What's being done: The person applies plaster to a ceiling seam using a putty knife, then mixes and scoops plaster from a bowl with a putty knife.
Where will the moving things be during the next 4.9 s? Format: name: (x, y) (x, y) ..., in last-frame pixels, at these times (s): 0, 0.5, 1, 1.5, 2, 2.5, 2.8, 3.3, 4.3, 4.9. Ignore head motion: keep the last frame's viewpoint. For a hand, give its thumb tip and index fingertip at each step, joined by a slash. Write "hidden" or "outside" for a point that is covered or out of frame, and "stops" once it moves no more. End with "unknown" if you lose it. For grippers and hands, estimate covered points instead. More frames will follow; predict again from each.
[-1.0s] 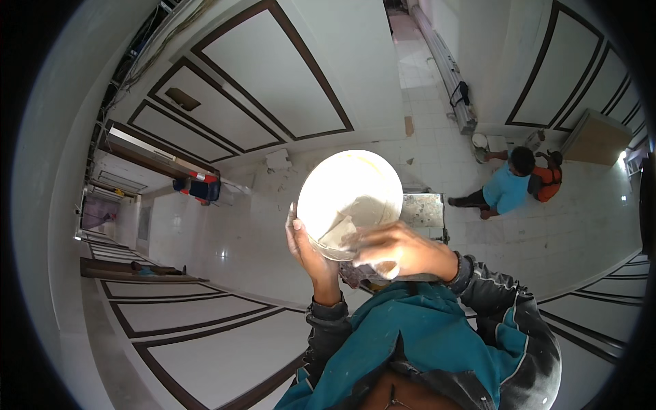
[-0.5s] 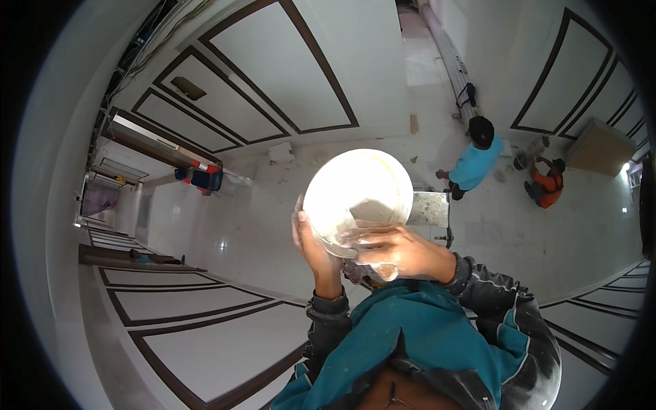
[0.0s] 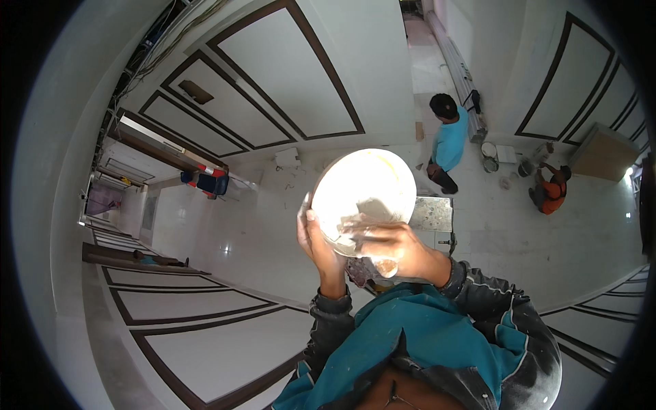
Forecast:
round white plaster bowl: (364, 201) (359, 198) (350, 203) (356, 197) (345, 190) (378, 201) (408, 213) stops
narrow putty knife with handle: (364, 245) (372, 245) (378, 221) (377, 197) (389, 205) (424, 200) (439, 218) (443, 212) (437, 214) (416, 229)
wide pink-stained scraper blade: (360, 271) (360, 271) (360, 271) (360, 271) (360, 271) (360, 271) (360, 271) (362, 254) (374, 231) (362, 239)
left hand: (308, 213)/(312, 194) (305, 212)/(309, 194) (300, 215)/(301, 199) (308, 214)/(301, 197) (295, 213)/(286, 194) (335, 203)/(340, 195) (359, 206)/(354, 197) (346, 261)/(339, 260) (350, 228)/(359, 218) (357, 230)/(365, 219)
right hand: (374, 258)/(358, 248) (378, 267)/(366, 256) (388, 241)/(374, 231) (380, 211)/(376, 203) (388, 220)/(384, 215) (448, 192)/(437, 189) (446, 215)/(442, 211) (453, 207)/(448, 209) (437, 226)/(431, 216) (428, 237)/(415, 227)

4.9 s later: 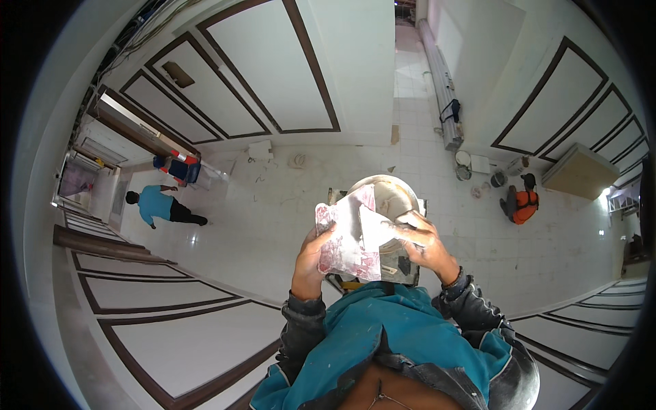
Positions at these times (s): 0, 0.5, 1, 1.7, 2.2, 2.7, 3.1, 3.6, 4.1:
round white plaster bowl: (383, 211) (383, 211) (383, 211) (383, 211) (383, 211) (375, 220) (345, 236) stops
narrow putty knife with handle: (392, 230) (400, 229) (397, 221) (411, 218) (414, 205) (418, 198) (369, 212) (379, 252) (398, 243)
wide pink-stained scraper blade: (347, 234) (347, 236) (351, 229) (310, 211) (337, 195) (329, 203) (290, 233) (292, 230) (286, 227)
left hand: (333, 227)/(341, 217) (326, 232)/(333, 220) (331, 227)/(343, 218) (286, 212)/(298, 203) (322, 192)/(332, 184) (310, 205)/(322, 193) (278, 242)/(284, 229) (290, 239)/(295, 230) (297, 235)/(303, 229)
right hand: (402, 239)/(391, 228) (418, 240)/(400, 228) (402, 237)/(397, 223) (424, 240)/(418, 218) (418, 206)/(420, 190) (416, 202)/(417, 195) (365, 217)/(369, 211) (377, 262)/(372, 247) (409, 251)/(412, 240)

